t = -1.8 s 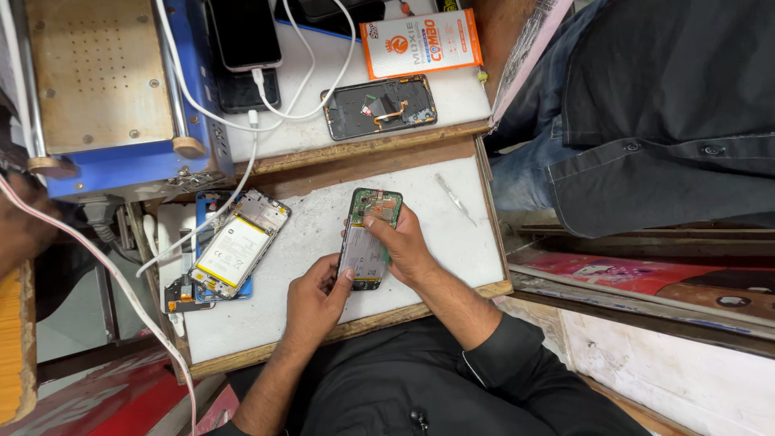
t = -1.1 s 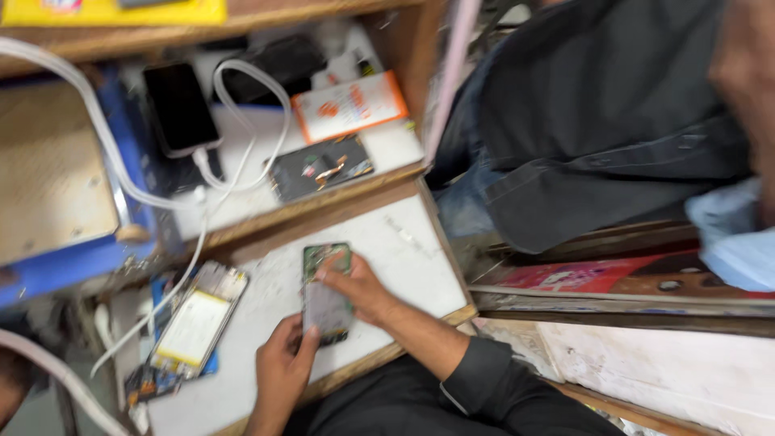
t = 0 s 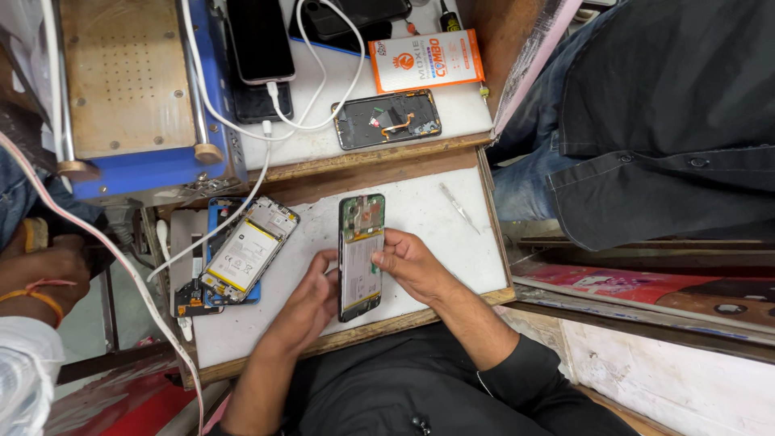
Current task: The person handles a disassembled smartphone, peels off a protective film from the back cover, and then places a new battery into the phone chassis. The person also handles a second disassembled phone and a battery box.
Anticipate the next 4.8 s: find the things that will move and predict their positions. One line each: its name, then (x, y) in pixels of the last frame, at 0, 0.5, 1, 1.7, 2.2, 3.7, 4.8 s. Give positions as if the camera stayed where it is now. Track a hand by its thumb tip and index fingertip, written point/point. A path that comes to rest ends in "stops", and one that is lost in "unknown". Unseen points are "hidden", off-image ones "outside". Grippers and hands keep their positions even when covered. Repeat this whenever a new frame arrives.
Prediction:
left hand: (320, 274)/(347, 253) (358, 282)/(343, 223) (370, 278)/(343, 222) (371, 272)/(343, 220) (372, 272)/(340, 220) (381, 277)/(344, 222) (384, 273)/(341, 220)
right hand: (374, 255)/(360, 244) (368, 256)/(360, 228) (373, 256)/(364, 234) (373, 247)/(366, 228) (373, 248)/(365, 230) (379, 252)/(370, 234) (383, 250)/(376, 233)

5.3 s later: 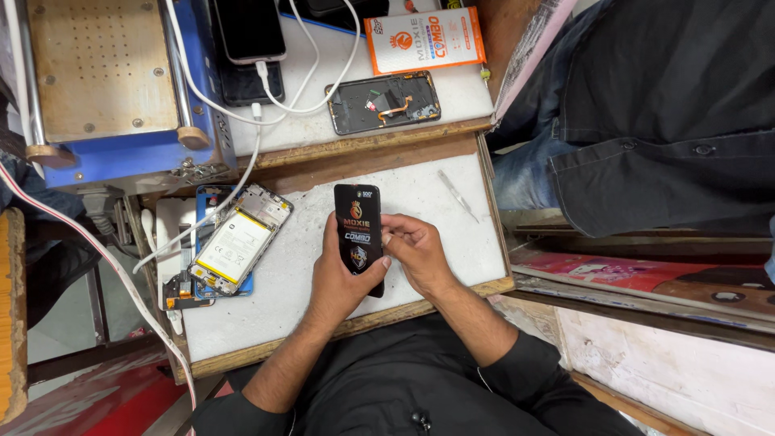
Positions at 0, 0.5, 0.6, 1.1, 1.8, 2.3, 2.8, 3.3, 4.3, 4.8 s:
opened smartphone with green circuit board and black Moxie screen: (360, 239) (363, 237) (366, 238) (364, 219) (386, 226) (381, 223) (373, 225) (362, 229) (391, 230) (407, 222)
left hand: (389, 261)/(344, 207) (388, 260)/(339, 210) (370, 260)/(338, 215) (339, 275)/(339, 251) (386, 290)/(380, 262) (396, 291)/(363, 239) (375, 286)/(345, 231) (353, 286)/(335, 234) (337, 221)/(338, 196) (402, 60)/(407, 1)
right hand: (386, 236)/(377, 220) (390, 231)/(381, 219) (390, 228)/(382, 216) (392, 215)/(385, 206) (432, 188)/(362, 180) (421, 190)/(365, 182) (398, 207)/(361, 185) (385, 219)/(363, 182) (394, 251)/(398, 173) (414, 260)/(398, 195)

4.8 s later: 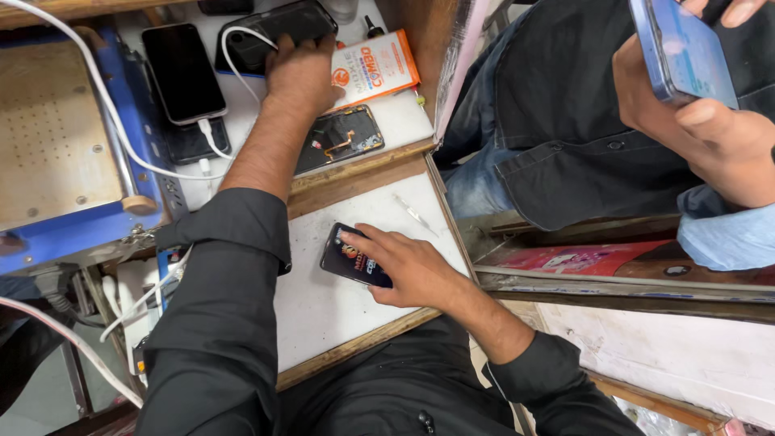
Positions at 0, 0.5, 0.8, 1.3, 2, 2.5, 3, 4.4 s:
opened smartphone with green circuit board and black Moxie screen: (361, 257) (358, 266) (351, 266) (356, 265) (359, 266) (365, 226) stops
orange and white Moxie Combo box: (368, 71) (312, 201) (274, 279) (295, 272) (338, 266) (347, 231) stops
gray phone frame with white yellow-edged battery: (200, 297) (200, 297) (200, 297) (200, 297) (200, 297) (208, 292) (243, 285) (323, 317)
left hand: (337, 96)/(330, 41) (276, 259)/(267, 234) (271, 322)/(256, 293) (289, 315)/(270, 285) (327, 269)/(307, 266) (234, 310)/(197, 273) (258, 323)/(230, 286) (299, 348)/(314, 308)
right hand: (376, 292)/(347, 232) (373, 293)/(343, 244) (367, 295)/(352, 244) (368, 293)/(358, 245) (388, 300)/(374, 253) (396, 256)/(395, 219) (365, 292)/(357, 258) (344, 278)/(330, 263)

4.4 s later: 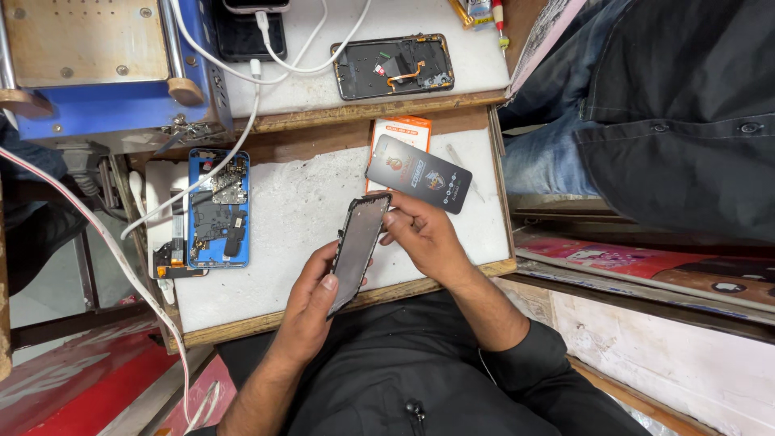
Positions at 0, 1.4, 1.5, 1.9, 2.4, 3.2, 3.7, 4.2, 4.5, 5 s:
gray phone frame with white yellow-edged battery: (357, 252) (352, 249) (351, 247) (355, 244) (357, 236) (358, 231) (358, 226) (354, 225) stops
left hand: (331, 276)/(347, 242) (327, 272)/(341, 241) (325, 271)/(340, 240) (331, 268)/(343, 237) (340, 271)/(343, 238) (339, 259)/(343, 227) (340, 257)/(344, 225) (335, 255)/(341, 223) stops
right hand: (386, 218)/(372, 200) (371, 235)/(358, 206) (369, 241)/(358, 209) (374, 234)/(360, 201) (374, 220)/(356, 196) (374, 222)/(364, 186) (376, 215)/(365, 185) (372, 223)/(363, 182) (370, 219)/(363, 180) (365, 222)/(356, 184)

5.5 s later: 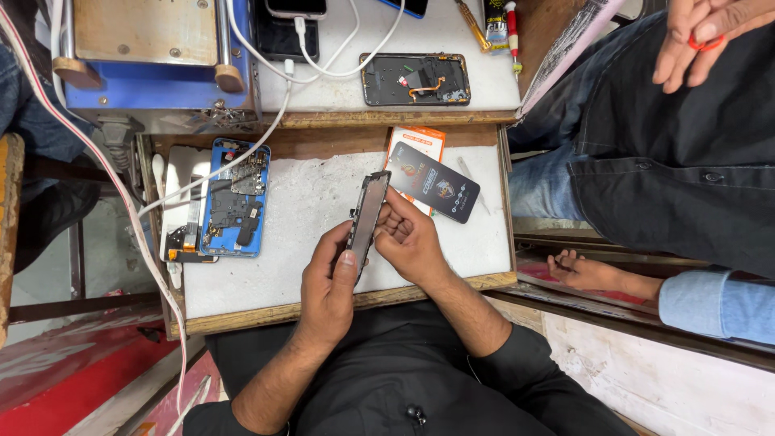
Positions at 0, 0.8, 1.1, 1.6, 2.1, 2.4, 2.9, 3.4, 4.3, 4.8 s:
gray phone frame with white yellow-edged battery: (366, 226) (352, 208) (354, 214) (355, 212) (344, 205) (345, 207) (340, 210) (344, 209) stops
left hand: (349, 254)/(354, 224) (338, 228)/(345, 203) (337, 237)/(345, 212) (336, 230)/(344, 205) (325, 226)/(334, 201) (329, 225)/(336, 202) (320, 225)/(332, 205) (324, 224)/(336, 204) (329, 225)/(339, 206) (330, 226)/(340, 208)
right hand: (382, 232)/(380, 189) (370, 213)/(369, 172) (368, 234)/(376, 181) (373, 215)/(370, 177) (367, 247)/(365, 183) (366, 228)/(361, 184) (366, 230)/(358, 185) (364, 245)/(364, 187) (371, 232)/(363, 187) (368, 237)/(364, 190)

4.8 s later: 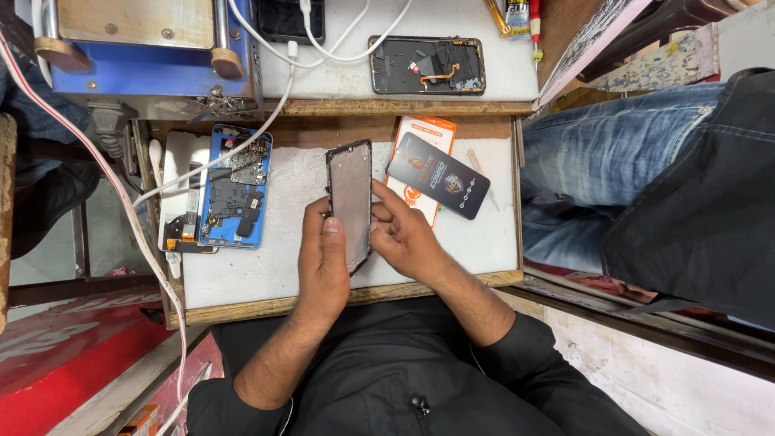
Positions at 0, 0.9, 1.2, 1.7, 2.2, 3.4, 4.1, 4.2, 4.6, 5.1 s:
gray phone frame with white yellow-edged battery: (350, 206) (353, 206) (344, 206) (327, 205) (322, 199) (326, 205) (316, 198) (324, 199) (327, 202) (338, 200)
left hand: (333, 223)/(343, 202) (337, 221)/(344, 200) (322, 217)/(337, 199) (302, 219)/(323, 194) (298, 221)/(319, 191) (307, 228)/(322, 193) (292, 219)/(314, 183) (299, 221)/(320, 183) (304, 224)/(322, 185) (327, 231)/(326, 190)
right hand: (373, 231)/(370, 181) (373, 217)/(365, 181) (368, 246)/(365, 179) (360, 239)/(354, 239) (357, 238)/(349, 232) (360, 216)/(355, 220) (367, 236)/(352, 224) (363, 231)/(355, 230) (360, 236)/(354, 233) (356, 240)/(355, 234)

